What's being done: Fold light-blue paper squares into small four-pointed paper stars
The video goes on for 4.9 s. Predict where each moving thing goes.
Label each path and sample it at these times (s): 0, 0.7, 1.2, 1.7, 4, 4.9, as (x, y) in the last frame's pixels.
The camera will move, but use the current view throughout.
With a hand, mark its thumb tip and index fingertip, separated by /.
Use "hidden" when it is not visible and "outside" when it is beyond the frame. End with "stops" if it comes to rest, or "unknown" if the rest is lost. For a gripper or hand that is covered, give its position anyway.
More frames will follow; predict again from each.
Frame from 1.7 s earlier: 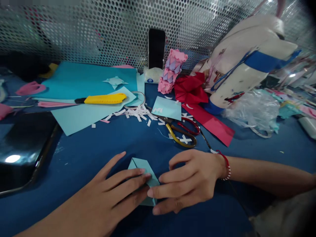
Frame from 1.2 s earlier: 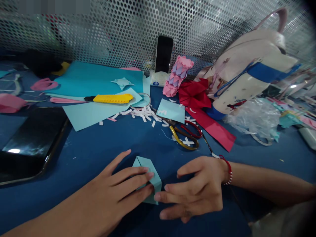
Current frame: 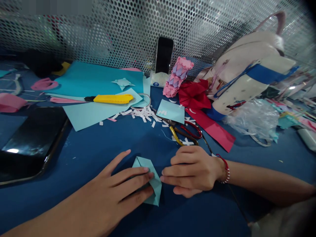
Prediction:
left hand: (144, 206)/(154, 192) (140, 208)/(157, 191) (137, 211)/(154, 193) (134, 207)/(157, 191) (138, 202)/(156, 192) (146, 186)/(148, 197)
right hand: (169, 196)/(162, 180) (162, 200)/(162, 185) (153, 193)/(154, 176) (152, 191)/(152, 176) (162, 193)/(162, 184) (164, 195)/(161, 184)

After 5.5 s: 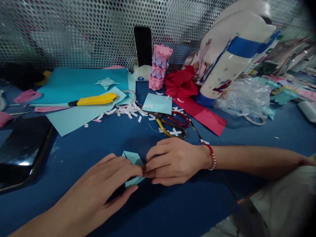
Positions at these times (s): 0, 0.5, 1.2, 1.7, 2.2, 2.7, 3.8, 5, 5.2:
light-blue paper being folded into a star: (133, 169) (131, 166) (133, 170) (132, 171) (135, 168) (135, 168) (139, 170) stops
right hand: (149, 185)/(146, 177) (148, 185)/(146, 177) (149, 185)/(146, 177) (148, 184)/(143, 178) (139, 163)/(133, 155) (145, 166)/(143, 161) (146, 184)/(140, 176) (142, 183)/(149, 173) (142, 183)/(146, 175)

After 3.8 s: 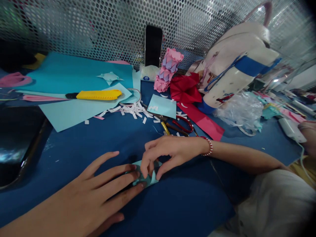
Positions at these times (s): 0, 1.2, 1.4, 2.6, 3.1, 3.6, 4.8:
light-blue paper being folded into a star: (145, 174) (144, 175) (143, 175) (141, 175) (144, 172) (144, 172) (132, 166)
left hand: (133, 212)/(149, 187) (136, 209)/(144, 190) (134, 210)/(145, 189) (141, 218)/(149, 188) unknown
right hand: (155, 189)/(147, 180) (148, 187)/(155, 177) (148, 187)/(152, 179) (159, 217)/(144, 174) (167, 204)/(155, 179) (162, 189)/(151, 168) (140, 158)/(132, 149)

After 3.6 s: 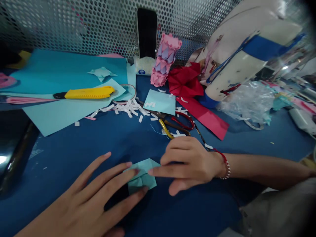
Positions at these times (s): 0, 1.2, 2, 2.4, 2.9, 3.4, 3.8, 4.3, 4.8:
light-blue paper being folded into a star: (141, 176) (127, 171) (134, 184) (133, 179) (134, 178) (134, 178) (134, 177) (131, 175) (131, 172)
left hand: (132, 225)/(147, 194) (103, 210)/(134, 187) (104, 213)/(134, 195) (106, 214)/(135, 193) (108, 200)/(135, 190) (107, 201)/(133, 190) (105, 199)/(133, 192) (115, 203)/(141, 193) (118, 203)/(142, 192)
right hand: (160, 196)/(147, 172) (136, 161)/(126, 151) (146, 198)/(138, 187) (140, 190)/(141, 177) (142, 192)/(147, 182) (140, 179)/(141, 175) (137, 180)/(140, 178) (133, 177)/(137, 174) (133, 174)/(138, 175)

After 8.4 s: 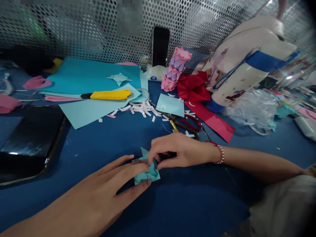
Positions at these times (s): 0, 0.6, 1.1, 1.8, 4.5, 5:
left hand: (120, 186)/(153, 182) (115, 188)/(151, 182) (119, 186)/(154, 183) (137, 196)/(152, 185) unknown
right hand: (155, 171)/(152, 168) (150, 187)/(157, 173) (155, 172)/(162, 174) (156, 171)/(154, 168) (161, 200)/(156, 179) (163, 189)/(160, 177)

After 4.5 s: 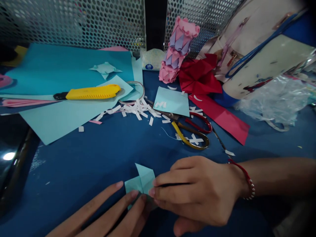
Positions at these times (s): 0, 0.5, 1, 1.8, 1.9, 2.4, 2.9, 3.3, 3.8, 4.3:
light-blue paper being folded into a star: (141, 188) (142, 189) (143, 187) (144, 197) (144, 197) (144, 193) stops
right hand: outside/(158, 204) (167, 232)/(163, 202) (167, 216)/(161, 200) (151, 184)/(137, 175) (151, 183)/(138, 174) (148, 178)/(136, 170) (150, 176)/(137, 173) (153, 174)/(137, 179) (155, 180)/(141, 189) (159, 180)/(142, 187)

